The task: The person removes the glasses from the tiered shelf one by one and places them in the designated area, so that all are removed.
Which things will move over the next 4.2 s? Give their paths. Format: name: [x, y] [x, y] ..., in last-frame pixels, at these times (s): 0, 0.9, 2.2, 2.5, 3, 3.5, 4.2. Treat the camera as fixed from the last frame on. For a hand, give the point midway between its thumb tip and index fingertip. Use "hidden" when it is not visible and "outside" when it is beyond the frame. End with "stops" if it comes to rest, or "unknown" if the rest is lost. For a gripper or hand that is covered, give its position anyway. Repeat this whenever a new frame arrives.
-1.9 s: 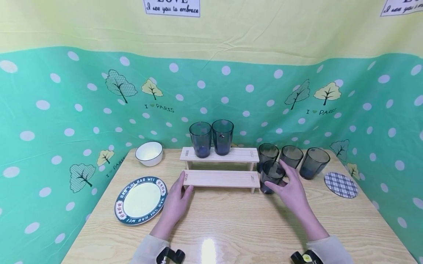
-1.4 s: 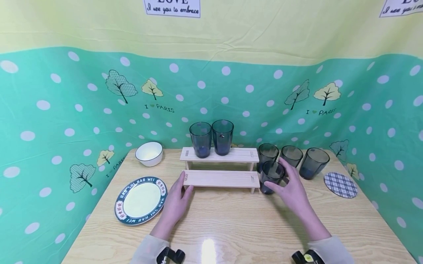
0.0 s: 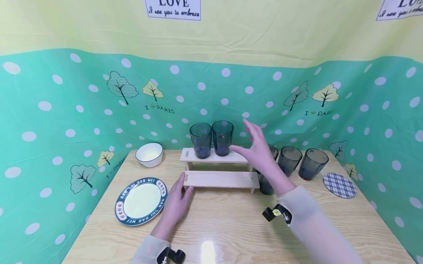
dark blue drinking glass: [222, 138] [222, 138] [222, 139] [224, 139] [229, 142] [239, 145] [261, 150]
right hand: [235, 133] [223, 126] [221, 128] [221, 130] [228, 132] [238, 135] [260, 140]

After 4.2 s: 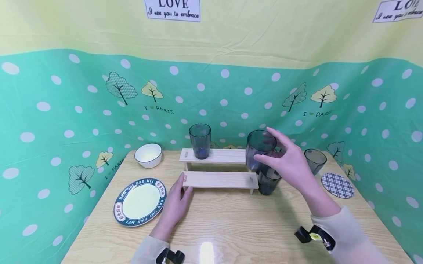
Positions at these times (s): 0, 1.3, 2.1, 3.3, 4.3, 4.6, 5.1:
dark blue drinking glass: [260, 150] [305, 160] [304, 172] [295, 181] stops
right hand: [259, 140] [309, 150] [307, 164] [297, 173] [296, 175] [299, 171] [287, 152]

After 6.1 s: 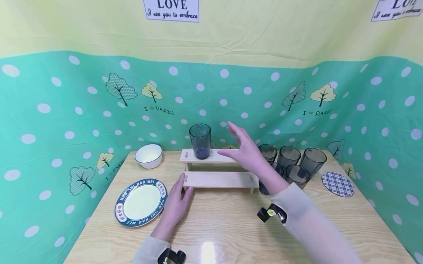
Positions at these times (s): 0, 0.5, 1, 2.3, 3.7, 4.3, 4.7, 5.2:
dark blue drinking glass: [201, 142] [201, 142] [201, 141] [205, 143] [252, 149] [282, 148] [305, 150] [327, 157]
right hand: [221, 136] [205, 132] [198, 131] [201, 134] [251, 140] [282, 139] [306, 139] [330, 145]

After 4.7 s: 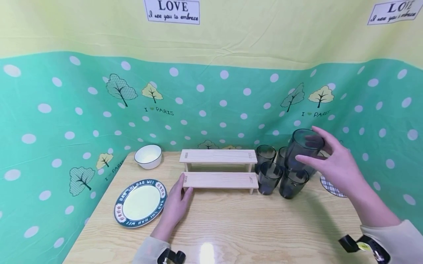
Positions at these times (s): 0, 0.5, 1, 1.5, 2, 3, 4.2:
dark blue drinking glass: [303, 150] [325, 157] [334, 168] [329, 179] [322, 182] [319, 184] [318, 183]
right hand: [305, 139] [329, 145] [338, 156] [332, 168] [323, 173] stops

